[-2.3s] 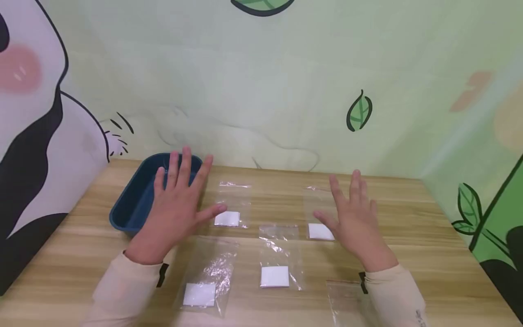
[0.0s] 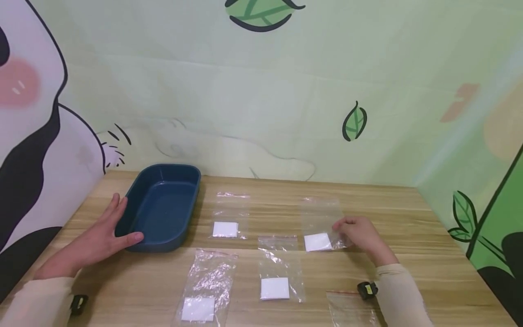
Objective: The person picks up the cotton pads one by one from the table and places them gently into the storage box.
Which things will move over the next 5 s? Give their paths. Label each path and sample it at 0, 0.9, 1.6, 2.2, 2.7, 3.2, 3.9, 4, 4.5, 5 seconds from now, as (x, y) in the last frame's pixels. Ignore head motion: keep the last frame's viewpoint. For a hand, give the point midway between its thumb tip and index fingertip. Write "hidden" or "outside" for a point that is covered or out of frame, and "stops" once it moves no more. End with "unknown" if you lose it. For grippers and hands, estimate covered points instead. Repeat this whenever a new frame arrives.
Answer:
cotton pad in clear zip bag: (321, 225) (322, 221) (325, 213) (322, 197) (276, 177) (230, 170) (177, 190) (173, 192) (163, 200) (156, 203)
right hand: (326, 223) (325, 219) (333, 206) (331, 193) (291, 171) (247, 164) (196, 181) (191, 183) (176, 192) (167, 191)

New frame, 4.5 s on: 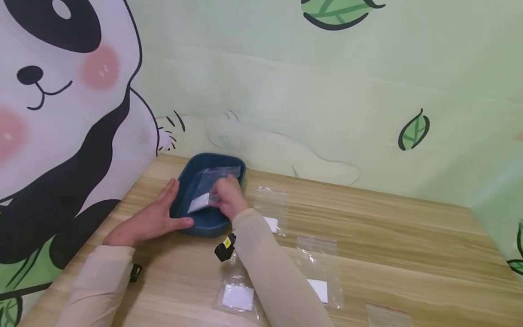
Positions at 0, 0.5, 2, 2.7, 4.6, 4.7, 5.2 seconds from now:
cotton pad in clear zip bag: (390, 318) (390, 318) (390, 318) hidden (395, 320) (396, 316) (410, 300)
right hand: (221, 182) (213, 181) (251, 165) (294, 196) (389, 303) (391, 299) (406, 266)

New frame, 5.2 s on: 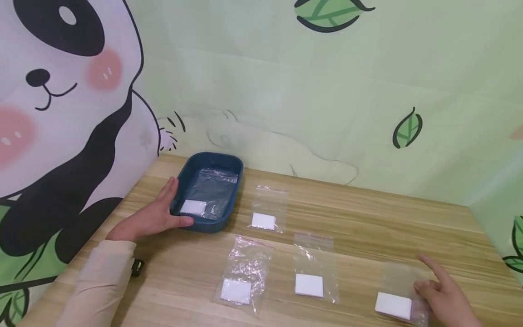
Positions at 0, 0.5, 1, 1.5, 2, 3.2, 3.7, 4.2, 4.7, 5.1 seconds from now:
cotton pad in clear zip bag: (403, 293) (390, 288) (382, 284) (381, 278) (389, 269) (320, 217) (298, 200) (274, 191) (249, 183) (229, 180)
right hand: (401, 261) (375, 266) (370, 267) (372, 264) (381, 252) (326, 199) (303, 184) (281, 176) (259, 170) (240, 169)

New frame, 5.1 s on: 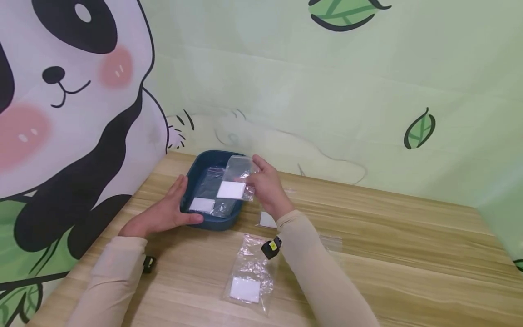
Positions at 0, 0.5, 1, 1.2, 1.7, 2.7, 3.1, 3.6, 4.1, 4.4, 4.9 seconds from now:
cotton pad in clear zip bag: (237, 179) (225, 181) (215, 185) (213, 187) (210, 191) stops
right hand: (248, 168) (237, 170) (228, 175) (226, 177) (221, 180) (217, 178) (222, 173) (223, 172) (223, 168) (239, 167) (290, 186)

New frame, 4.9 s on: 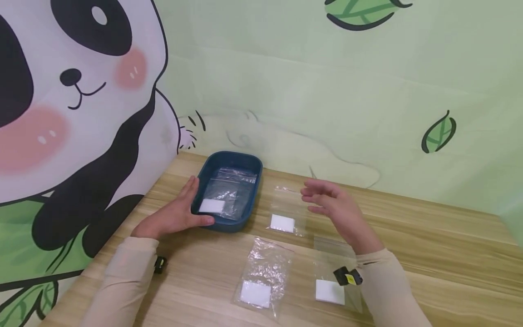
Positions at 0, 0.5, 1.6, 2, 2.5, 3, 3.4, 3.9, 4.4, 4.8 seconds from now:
cotton pad in clear zip bag: (334, 272) (334, 272) (334, 272) (351, 280) (361, 263) (355, 258) (356, 259) (361, 268) (369, 261) (370, 259)
right hand: (301, 189) (349, 239) (340, 257) (344, 261) (352, 244) (348, 244) (344, 251) (347, 253) (350, 251) (352, 250)

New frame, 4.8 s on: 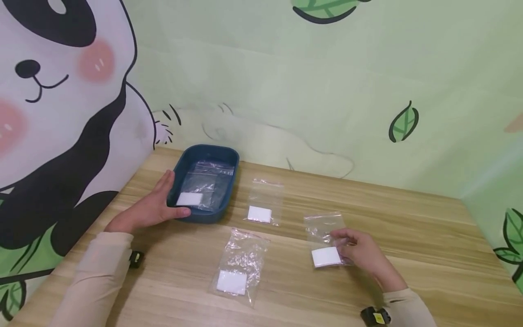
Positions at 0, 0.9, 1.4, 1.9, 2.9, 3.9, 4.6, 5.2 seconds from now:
cotton pad in clear zip bag: (328, 241) (327, 239) (327, 237) (324, 240) (302, 228) (275, 191) (256, 182) (235, 175)
right hand: (326, 237) (325, 234) (325, 230) (323, 229) (304, 211) (279, 178) (261, 170) (245, 165)

